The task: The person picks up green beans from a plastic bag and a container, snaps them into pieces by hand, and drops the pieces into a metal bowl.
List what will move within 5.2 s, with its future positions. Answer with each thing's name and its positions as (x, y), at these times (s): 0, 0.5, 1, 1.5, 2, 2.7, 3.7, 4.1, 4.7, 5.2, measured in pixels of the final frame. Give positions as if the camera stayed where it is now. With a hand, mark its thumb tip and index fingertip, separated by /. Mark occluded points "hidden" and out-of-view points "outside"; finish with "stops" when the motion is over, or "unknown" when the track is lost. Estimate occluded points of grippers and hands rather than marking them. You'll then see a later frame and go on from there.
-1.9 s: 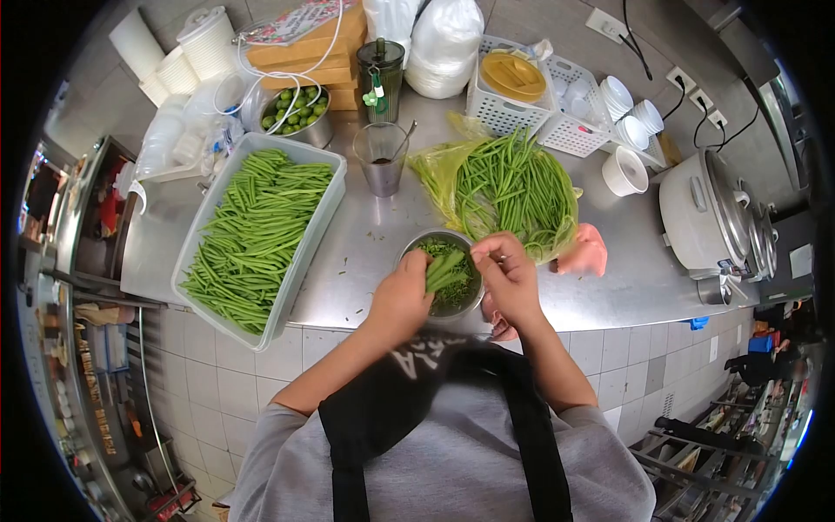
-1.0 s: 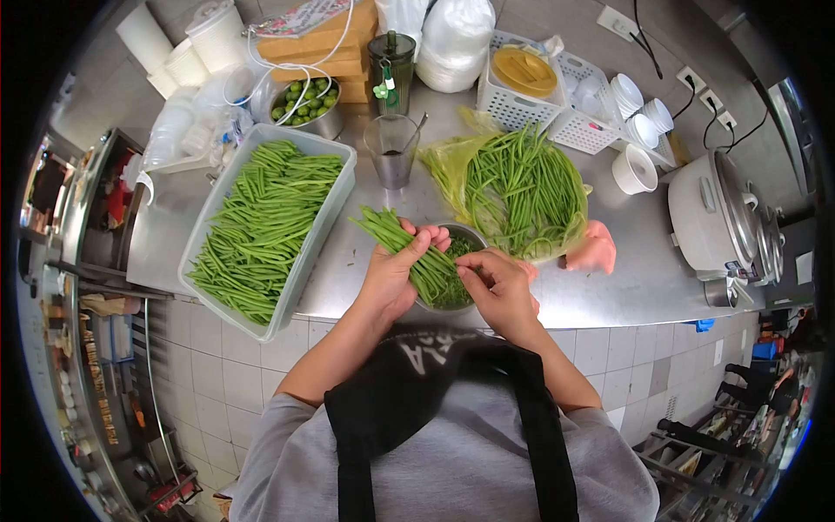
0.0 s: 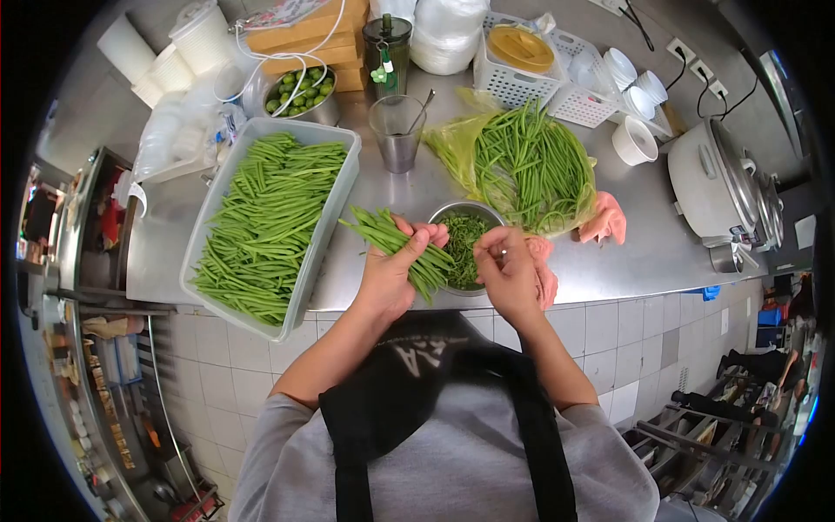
bunch of green beans: (403, 248) (434, 237) (439, 238) (463, 228) (440, 228) (422, 240) (474, 232) (472, 234) (471, 226) (477, 228)
left hand: (423, 232)/(410, 231) (452, 223)/(439, 221) (455, 219)/(443, 219) (482, 213)/(469, 212) (458, 211)/(443, 208) (442, 225)/(431, 225) (492, 213)/(480, 212) (482, 211)/(473, 213) (485, 207)/(474, 208) (498, 217)/(484, 215)
right hand: (477, 250)/(479, 245) (480, 258)/(484, 253) (494, 248)/(494, 238) (504, 241)/(503, 235) (485, 253)/(484, 252) (482, 252)/(490, 250) (514, 260)/(517, 253) (517, 245)/(523, 238) (503, 255)/(496, 258) (506, 252)/(505, 248)

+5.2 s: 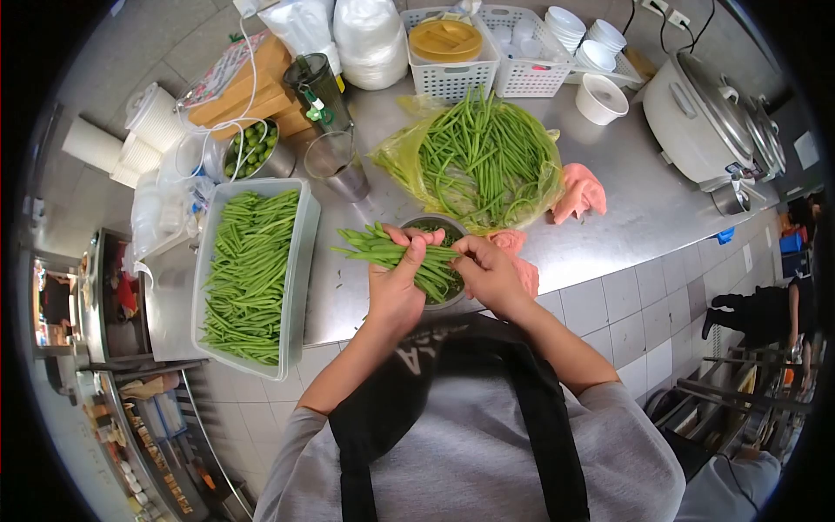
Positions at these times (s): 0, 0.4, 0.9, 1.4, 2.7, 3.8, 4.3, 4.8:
bunch of green beans: (401, 257) (389, 256) (391, 256) (389, 254) (388, 256) (375, 252) stops
left hand: (418, 241)/(406, 241) (400, 235)/(390, 237) (401, 236)/(391, 237) (400, 233)/(390, 235) (401, 234)/(388, 236) (374, 224)/(372, 228) (375, 228)/(373, 229) (390, 232)/(385, 234)
right hand: (454, 264)/(453, 259) (453, 270)/(454, 263) (453, 258)/(448, 261) (439, 271)/(440, 276) (437, 280)/(439, 277) (441, 265)/(448, 261) (425, 275)/(425, 280) (434, 272)/(437, 264)

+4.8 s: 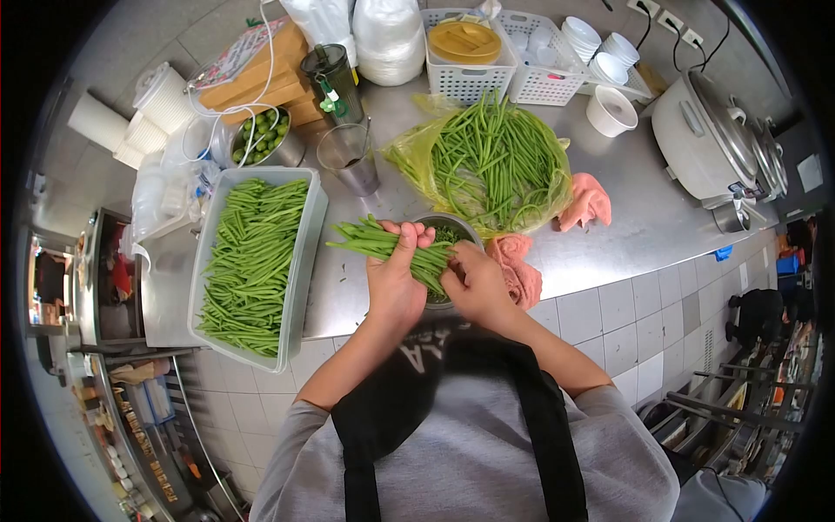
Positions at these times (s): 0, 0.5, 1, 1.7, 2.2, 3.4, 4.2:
left hand: (406, 228)/(400, 229) (394, 220)/(391, 225) (421, 226)/(410, 230) (398, 218)/(392, 221) stops
right hand: (445, 271)/(448, 263) (462, 257)/(467, 250) (439, 272)/(437, 264) (442, 274)/(442, 265) (447, 276)/(446, 269) (440, 277)/(441, 278) (454, 266)/(458, 260)

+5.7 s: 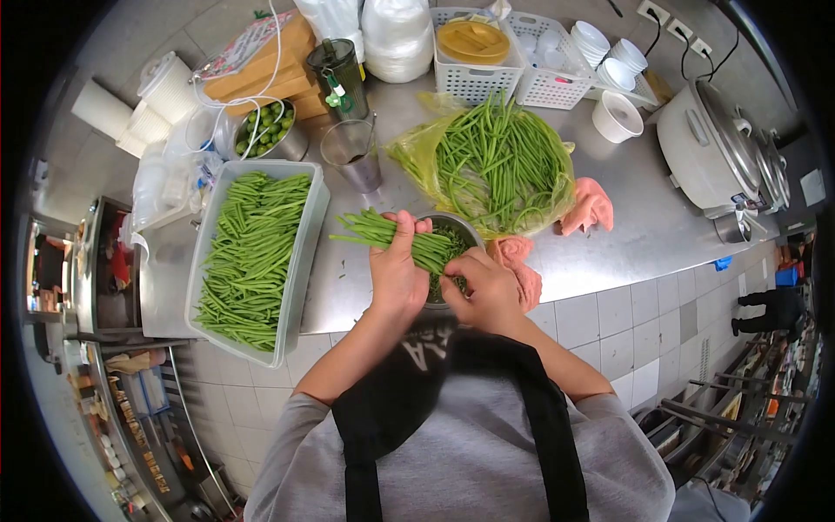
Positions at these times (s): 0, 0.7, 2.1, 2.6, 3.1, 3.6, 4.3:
bunch of green beans: (398, 240) (339, 254) (216, 321) hidden hidden hidden hidden
left hand: (402, 214)/(398, 218) (333, 227)/(339, 230) (234, 328)/(216, 297) (233, 310)/(237, 288) (281, 266)/(275, 244) (419, 298)/(412, 274) (468, 311)/(466, 289)
right hand: (447, 282)/(451, 272) (446, 262)/(445, 261) (424, 261)/(427, 254) (437, 266)/(427, 256) (507, 187)/(520, 181) (514, 176)/(520, 167) (526, 136)/(521, 134)

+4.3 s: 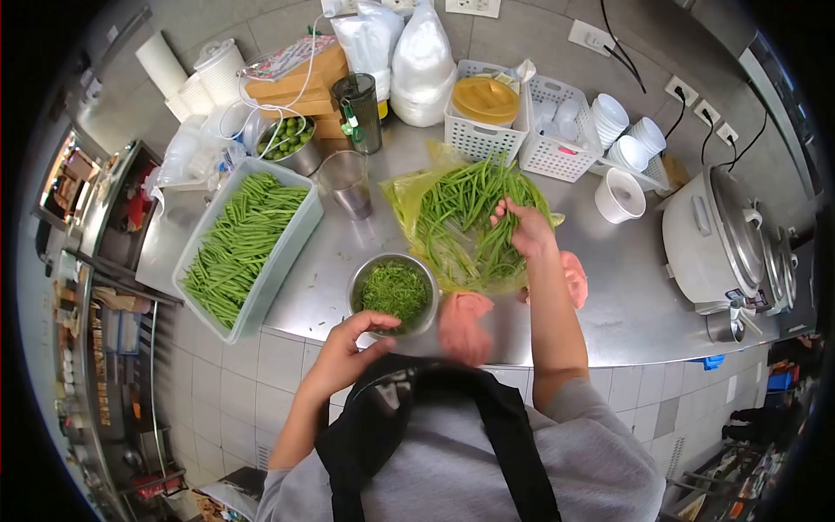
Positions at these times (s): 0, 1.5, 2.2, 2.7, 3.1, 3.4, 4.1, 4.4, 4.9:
bunch of green beans: (504, 230) (335, 303) (323, 256) (316, 260) (345, 285) (348, 286) (354, 300) stops
left hand: (392, 344)/(395, 323) (344, 300)/(364, 286) (320, 229)/(337, 240) (312, 234)/(326, 240) (352, 270)/(368, 266) (360, 280)/(375, 274) (366, 314)/(383, 312) (369, 319)/(385, 317) (372, 321)/(387, 321)
right hand: (508, 199)/(504, 196) (312, 321)/(314, 310) (368, 313)/(362, 321) (373, 333)/(378, 330) (381, 308)/(385, 303) (380, 318)/(386, 314) (395, 287)/(388, 269) (401, 287)/(389, 272) (380, 287)/(378, 278)

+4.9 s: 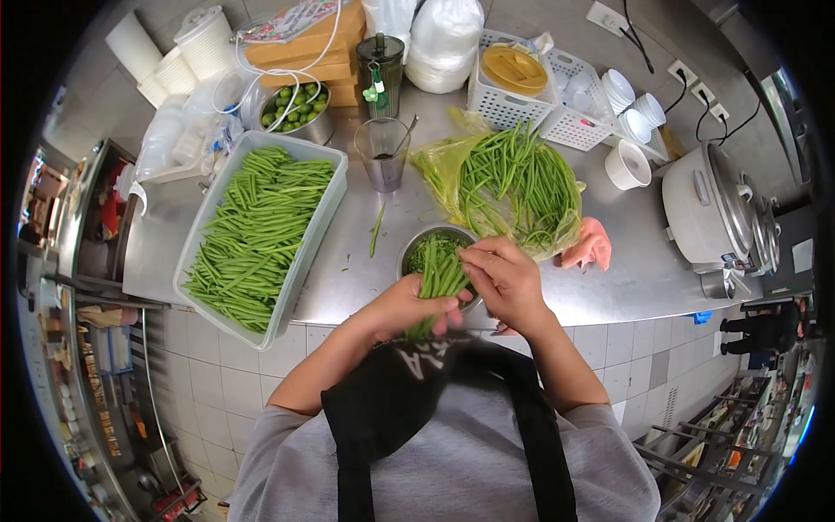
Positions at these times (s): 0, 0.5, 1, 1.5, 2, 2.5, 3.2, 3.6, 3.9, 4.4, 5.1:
left hand: (458, 302)/(466, 299) (459, 304)/(464, 303) (456, 302)/(459, 300) (450, 299)/(455, 294) (451, 303)/(457, 297) (452, 303)/(457, 297) (451, 304)/(456, 298) (449, 303)/(454, 297) (449, 304)/(455, 298) (447, 303)/(454, 298) (454, 303)/(450, 305)
right hand: (469, 266)/(468, 257) (464, 284)/(465, 254) (465, 289)/(462, 260) (473, 272)/(472, 259) (474, 270)/(474, 256) (468, 269)/(468, 259) (473, 268)/(476, 259) (477, 280)/(467, 258) (472, 274)/(469, 254) (479, 264)/(474, 254) (477, 289)/(470, 276)

